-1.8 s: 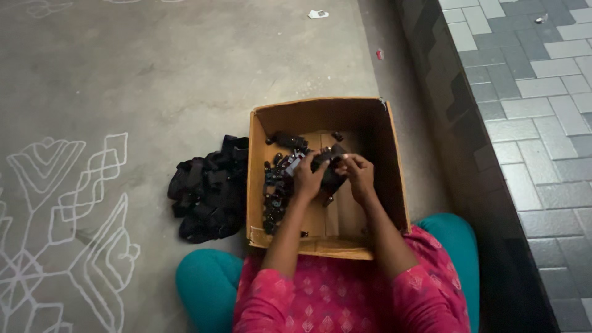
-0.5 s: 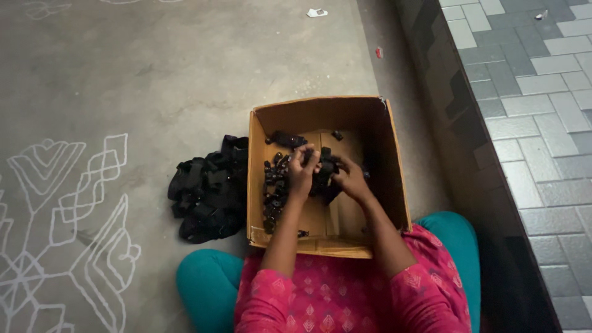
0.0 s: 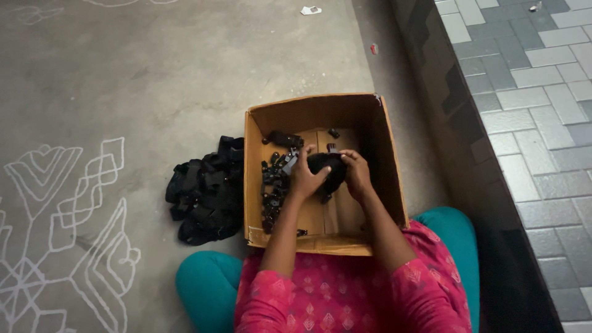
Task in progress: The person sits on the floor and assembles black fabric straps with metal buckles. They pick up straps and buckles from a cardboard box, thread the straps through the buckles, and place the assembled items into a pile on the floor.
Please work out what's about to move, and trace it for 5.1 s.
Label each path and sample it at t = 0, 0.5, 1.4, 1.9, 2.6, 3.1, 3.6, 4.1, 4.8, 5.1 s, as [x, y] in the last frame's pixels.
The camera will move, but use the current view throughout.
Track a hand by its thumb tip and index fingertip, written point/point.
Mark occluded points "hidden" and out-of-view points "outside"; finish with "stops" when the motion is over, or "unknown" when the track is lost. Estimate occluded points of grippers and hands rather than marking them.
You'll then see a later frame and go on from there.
black fabric strap harness with buckles: [327, 172] [322, 181] [299, 168] [304, 168] [311, 166] [314, 175] [312, 179] [308, 179] [315, 183] [314, 185]
left hand: [327, 167]/[313, 145] [300, 176]/[303, 168] [296, 171]/[294, 149] [307, 181]/[293, 156] [310, 185]/[289, 165] [301, 172]/[306, 175] [299, 176]/[302, 174] [294, 176]/[295, 174] [305, 181]/[295, 168] [305, 181]/[297, 169]
right hand: [343, 157]/[340, 155] [347, 151]/[338, 159] [341, 154]/[333, 155] [325, 172]/[320, 165] [326, 173]/[328, 153] [320, 182]/[314, 158] [319, 191]/[311, 163] [314, 187]/[313, 171] [319, 182]/[319, 161] [320, 184]/[320, 161]

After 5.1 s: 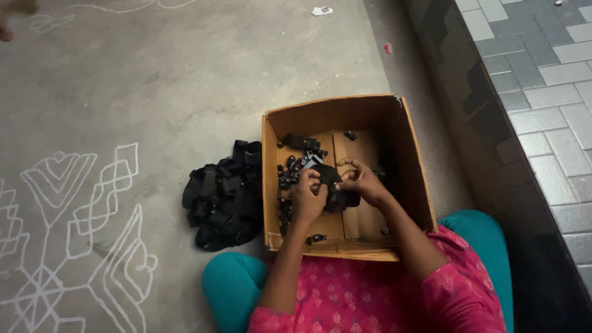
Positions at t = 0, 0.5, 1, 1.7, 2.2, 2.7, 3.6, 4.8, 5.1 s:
black fabric strap harness with buckles: [334, 189] [334, 189] [344, 189] [345, 196] [343, 196] [340, 192] [348, 201] [343, 196] [343, 198]
left hand: [325, 185]/[316, 173] [322, 183]/[314, 174] [331, 185]/[326, 171] [335, 189]/[338, 180] [333, 191]/[335, 177] [332, 188]/[333, 176] [339, 208]/[340, 183] [339, 200]/[334, 170] [340, 200]/[336, 176]
right hand: [339, 188]/[338, 164] [336, 190]/[335, 192] [348, 182]/[343, 181] [347, 188]/[340, 193] [346, 188]/[341, 187] [342, 201]/[336, 196] [346, 203]/[342, 197] [345, 183]/[343, 184] [344, 185]/[342, 185]

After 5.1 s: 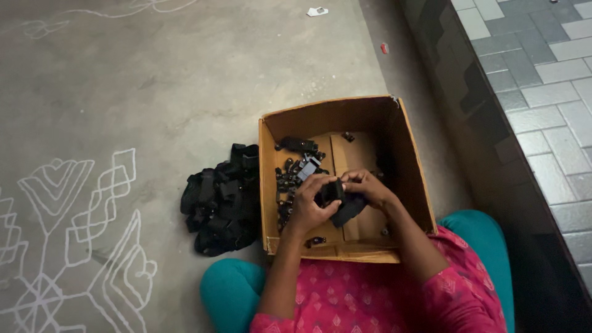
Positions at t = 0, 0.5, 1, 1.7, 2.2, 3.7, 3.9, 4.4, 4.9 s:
black fabric strap harness with buckles: [341, 201] [341, 202] [342, 202] [343, 206] [342, 203] [337, 195] [336, 190] [332, 191] [339, 192]
left hand: [338, 203]/[333, 179] [342, 205]/[334, 182] [338, 203]/[331, 182] [333, 199]/[334, 187] [330, 195]/[326, 188] [325, 189]/[326, 174] [319, 185]/[317, 179] [310, 188]/[309, 182] [323, 189]/[323, 175]
right hand: [342, 187]/[340, 187] [341, 190]/[338, 186] [339, 185]/[338, 188] [337, 196]/[339, 194] [333, 193]/[337, 193] [345, 187]/[341, 184] [346, 177]/[343, 175] [343, 177]/[341, 174] [337, 193]/[334, 181]

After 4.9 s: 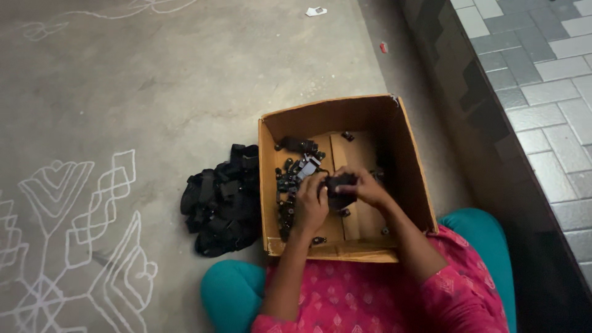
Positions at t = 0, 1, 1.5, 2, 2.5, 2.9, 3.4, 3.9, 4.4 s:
black fabric strap harness with buckles: [339, 191] [327, 186] [328, 182] [330, 179] [329, 177] [329, 182] [329, 190] [329, 189] [337, 193]
left hand: [323, 188]/[323, 173] [315, 184]/[310, 180] [324, 188]/[319, 187] [316, 186]/[314, 192] [303, 182]/[298, 173] [308, 182]/[303, 174] [315, 185]/[312, 177] [315, 202]/[311, 178] [320, 189]/[324, 184]
right hand: [337, 191]/[335, 180] [343, 181]/[342, 179] [334, 193]/[334, 183] [349, 180]/[352, 170] [357, 172]/[354, 164] [341, 176]/[341, 166] [325, 209]/[326, 169] [348, 180]/[334, 172] [355, 178]/[344, 175]

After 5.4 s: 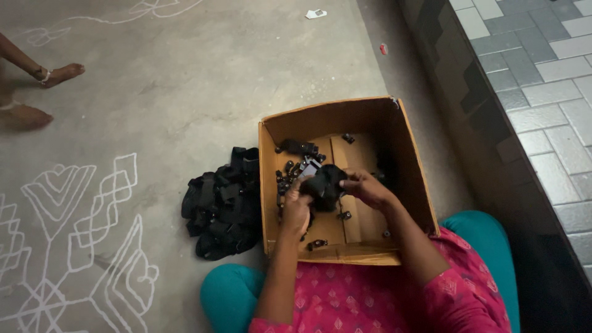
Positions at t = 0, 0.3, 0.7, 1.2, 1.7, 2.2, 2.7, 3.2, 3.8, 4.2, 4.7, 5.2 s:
black fabric strap harness with buckles: [325, 186] [328, 186] [320, 185] [327, 177] [332, 182] [316, 184] [318, 183] [327, 185] [336, 191] [332, 193] [330, 190] [329, 187]
left hand: [313, 198]/[314, 180] [306, 199]/[305, 181] [302, 189]/[301, 176] [311, 190]/[311, 178] [314, 198]/[322, 180] [296, 186]/[298, 177] [297, 184]/[301, 177] [303, 197]/[301, 182] [319, 194]/[323, 183] [306, 189]/[309, 179] [310, 193]/[305, 184] [307, 201]/[314, 183]
right hand: [340, 183]/[332, 178] [348, 186]/[336, 172] [339, 182]/[333, 178] [351, 166]/[340, 163] [350, 168]/[337, 166] [337, 188]/[329, 176] [335, 186]/[327, 165] [346, 184]/[340, 188] [348, 178]/[344, 179] [348, 181]/[342, 184] [347, 188]/[338, 180] [341, 185]/[334, 181]

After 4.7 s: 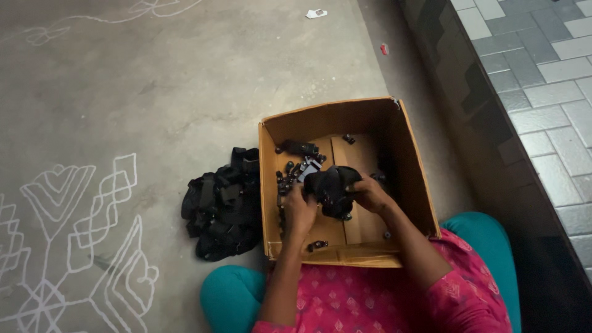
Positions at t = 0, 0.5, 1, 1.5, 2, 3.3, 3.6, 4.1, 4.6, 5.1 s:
black fabric strap harness with buckles: [332, 191] [331, 188] [324, 183] [320, 187] [336, 196] [349, 190] [346, 187] [334, 197] [342, 198] [341, 199]
left hand: [312, 194]/[307, 185] [309, 202]/[316, 183] [303, 192]/[299, 175] [295, 190]/[293, 177] [310, 199]/[321, 180] [326, 199]/[330, 185] [321, 201]/[322, 180] [306, 191]/[306, 180] [347, 209]/[332, 181] [321, 192]/[320, 185]
right hand: [350, 188]/[341, 180] [343, 186]/[336, 181] [346, 183]/[340, 173] [343, 190]/[335, 186] [357, 192]/[351, 193] [374, 183]/[356, 175] [366, 171]/[355, 170] [360, 192]/[346, 184] [349, 190]/[339, 184] [345, 188]/[340, 179]

